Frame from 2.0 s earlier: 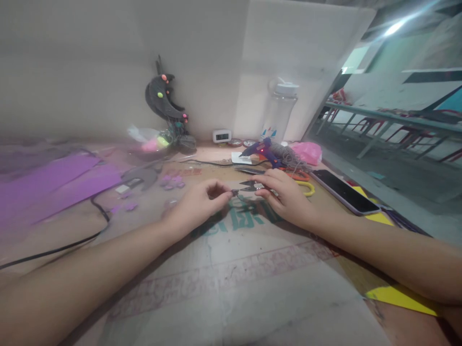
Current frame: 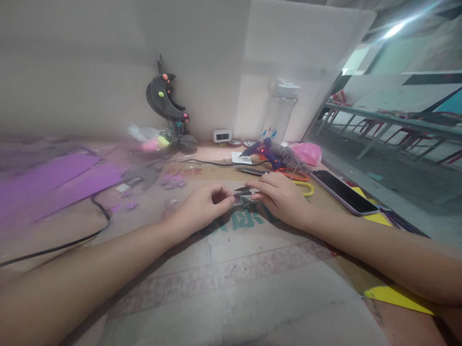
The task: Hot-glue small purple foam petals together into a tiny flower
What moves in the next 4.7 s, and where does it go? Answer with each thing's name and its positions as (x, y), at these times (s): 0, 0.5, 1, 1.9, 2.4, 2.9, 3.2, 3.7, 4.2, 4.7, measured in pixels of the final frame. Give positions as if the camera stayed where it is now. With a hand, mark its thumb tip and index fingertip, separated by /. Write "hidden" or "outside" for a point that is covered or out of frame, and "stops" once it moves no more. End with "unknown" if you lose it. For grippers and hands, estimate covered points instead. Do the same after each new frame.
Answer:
small purple foam flower: (237, 197) (237, 197) (237, 196) (240, 197) (241, 200) (240, 200) (239, 202) (239, 206) (240, 204) (238, 202)
pink thread snips: (252, 192) (252, 192) (255, 183) (248, 181) stops
left hand: (234, 200)/(231, 207) (234, 200)/(231, 207) (236, 198)/(232, 207) (235, 200)/(238, 192) (236, 205)/(238, 202) (235, 202)/(235, 198) (235, 196)/(237, 203) (236, 204)/(234, 211) stops
right hand: (253, 194)/(246, 186) (253, 195)/(247, 188) (256, 185)/(248, 176) (245, 199)/(244, 206) (245, 203)/(244, 208) (246, 202)/(244, 209) (246, 204)/(244, 210) (243, 209)/(242, 214) (244, 207)/(242, 212) (245, 204)/(243, 209)

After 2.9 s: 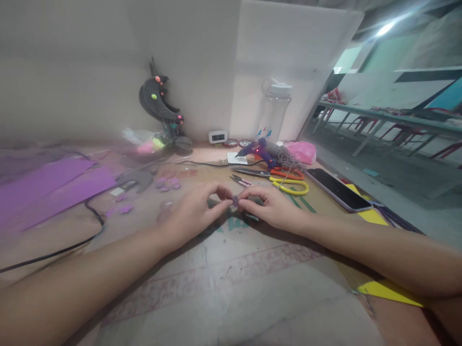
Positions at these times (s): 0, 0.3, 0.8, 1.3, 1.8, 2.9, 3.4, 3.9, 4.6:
left hand: (229, 202)/(230, 199) (230, 197)/(232, 204) (231, 205)/(229, 212) (231, 203)/(230, 211) (230, 197)/(230, 211) (234, 202)/(232, 204) (227, 198)/(226, 204) stops
right hand: (241, 203)/(239, 210) (241, 204)/(239, 210) (238, 209)/(238, 214) (239, 207)/(237, 212) (240, 204)/(239, 210) (241, 200)/(239, 202) (241, 198)/(241, 200) (250, 185)/(247, 186) (269, 160)/(269, 152)

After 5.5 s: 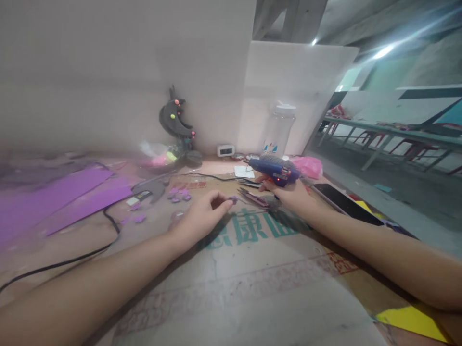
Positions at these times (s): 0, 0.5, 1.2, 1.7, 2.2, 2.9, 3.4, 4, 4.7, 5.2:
blue hot glue gun: (273, 169) (267, 192) stops
left hand: (233, 202)/(229, 208) (228, 196)/(226, 201) stops
right hand: (262, 180)/(263, 180) (261, 202)/(266, 197) (259, 202)/(263, 198) (258, 202)/(266, 201) (256, 203)/(263, 200) (256, 204)/(263, 200) (257, 203)/(262, 199) (258, 203)/(261, 197) (258, 202)/(263, 198) (259, 203)/(260, 194)

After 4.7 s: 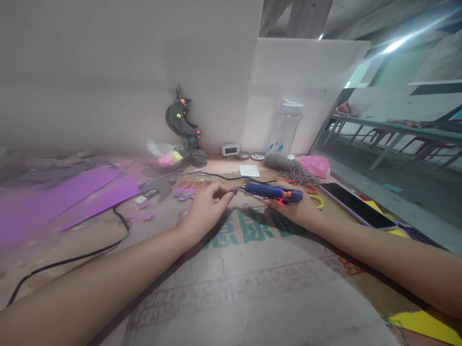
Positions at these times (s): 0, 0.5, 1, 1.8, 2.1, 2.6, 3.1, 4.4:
blue hot glue gun: (273, 192) (273, 193) (272, 196) (272, 195) (272, 195) (272, 194) (273, 193) (274, 166)
right hand: (265, 201)/(269, 197) (265, 202)/(267, 193) (264, 206)/(271, 202) (264, 204)/(269, 196) (264, 204)/(269, 196) (265, 202)/(270, 194) (264, 201)/(270, 194) (271, 173)/(272, 168)

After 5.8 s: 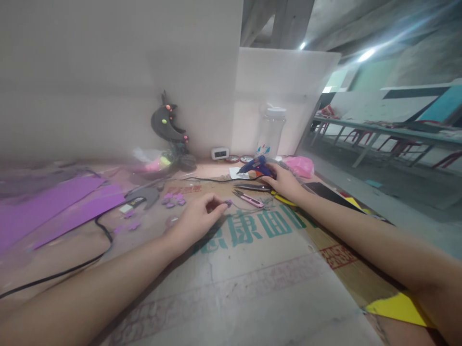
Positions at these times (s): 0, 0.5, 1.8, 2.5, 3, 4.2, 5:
right hand: (263, 176)/(264, 164) (240, 210)/(237, 197) (244, 204)/(239, 194) (241, 209)/(242, 214) (243, 203)/(245, 211) (242, 208)/(244, 204) (239, 210)/(236, 210)

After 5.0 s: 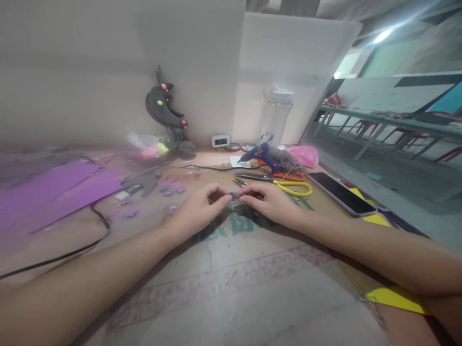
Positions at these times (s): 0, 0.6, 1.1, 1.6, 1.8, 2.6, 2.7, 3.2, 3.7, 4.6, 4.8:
right hand: (240, 198)/(237, 199) (240, 199)/(240, 204) (244, 196)/(240, 199) (240, 191)/(243, 200) (239, 192)/(241, 200) (237, 192)/(236, 198) (237, 192)/(236, 199) (241, 194)/(233, 189) (236, 192)/(230, 190) (237, 191)/(239, 198) (237, 191)/(237, 193)

